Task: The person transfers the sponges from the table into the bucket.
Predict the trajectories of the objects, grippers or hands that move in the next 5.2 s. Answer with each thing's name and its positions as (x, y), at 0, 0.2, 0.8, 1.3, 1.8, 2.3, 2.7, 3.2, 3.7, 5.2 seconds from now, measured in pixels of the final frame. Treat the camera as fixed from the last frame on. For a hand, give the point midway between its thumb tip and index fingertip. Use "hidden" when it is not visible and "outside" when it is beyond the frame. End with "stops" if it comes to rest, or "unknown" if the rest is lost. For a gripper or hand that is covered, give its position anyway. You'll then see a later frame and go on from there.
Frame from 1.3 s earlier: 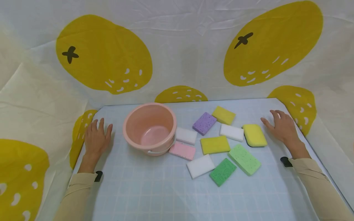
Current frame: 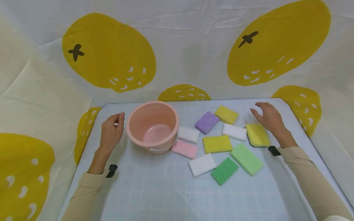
yellow sponge: (226, 114) (226, 114) (226, 114) (226, 114) (225, 115) (228, 114) (230, 110) (226, 106) (219, 101) (180, 94)
left hand: (121, 115) (123, 114) (128, 115) stops
right hand: (255, 108) (252, 107) (238, 107) (230, 111) (229, 112) (233, 110) (235, 107) (232, 103) (225, 98) (186, 91)

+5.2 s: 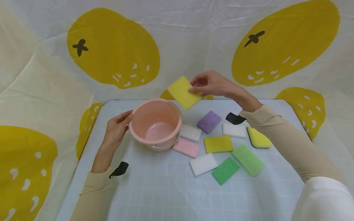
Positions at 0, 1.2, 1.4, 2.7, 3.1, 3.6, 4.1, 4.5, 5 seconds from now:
yellow sponge: (184, 92) (154, 118) (153, 124) (157, 135) stops
right hand: (190, 89) (158, 114) (155, 119) (158, 133) (155, 127) (157, 118) (165, 110) (173, 106) (182, 107)

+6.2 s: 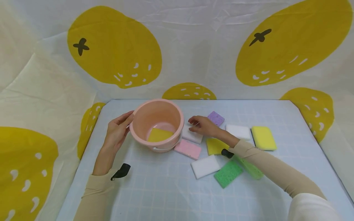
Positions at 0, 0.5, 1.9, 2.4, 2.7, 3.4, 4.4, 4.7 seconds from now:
white sponge: (192, 134) (192, 135) (204, 125) (202, 115) (200, 106) (183, 101) (162, 117) (161, 121)
right hand: (189, 126) (188, 132) (204, 118) (204, 107) (203, 98) (185, 93) (162, 110) (159, 114)

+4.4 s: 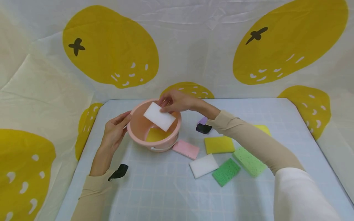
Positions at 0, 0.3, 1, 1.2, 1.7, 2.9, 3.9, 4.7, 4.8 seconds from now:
white sponge: (159, 117) (158, 121) (155, 133) (156, 135) stops
right hand: (159, 109) (157, 114) (153, 128) (153, 130) (152, 133) (153, 126) (166, 116) (185, 118) (186, 120)

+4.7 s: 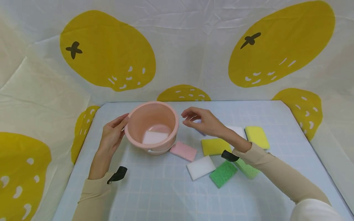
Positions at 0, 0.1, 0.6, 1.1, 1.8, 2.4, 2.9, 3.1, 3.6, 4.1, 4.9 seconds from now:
pink sponge: (183, 151) (183, 151) (183, 151) (183, 151) (183, 152) (189, 149) (194, 140) (196, 138) (198, 130) (195, 122) (184, 107)
right hand: (182, 121) (183, 122) (185, 134) (184, 145) (182, 151) (190, 145) (198, 138) (200, 136) (201, 128) (199, 120) (189, 105)

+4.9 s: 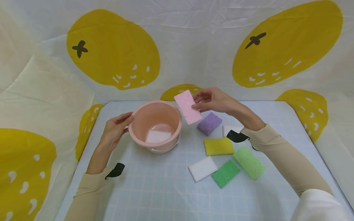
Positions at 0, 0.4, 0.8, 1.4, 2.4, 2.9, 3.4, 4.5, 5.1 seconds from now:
pink sponge: (188, 107) (179, 107) (172, 109) (161, 114) (157, 128) (158, 128) (159, 128) stops
right hand: (193, 104) (183, 104) (175, 106) (163, 110) (156, 122) (157, 123) (158, 125) (156, 116) (164, 108)

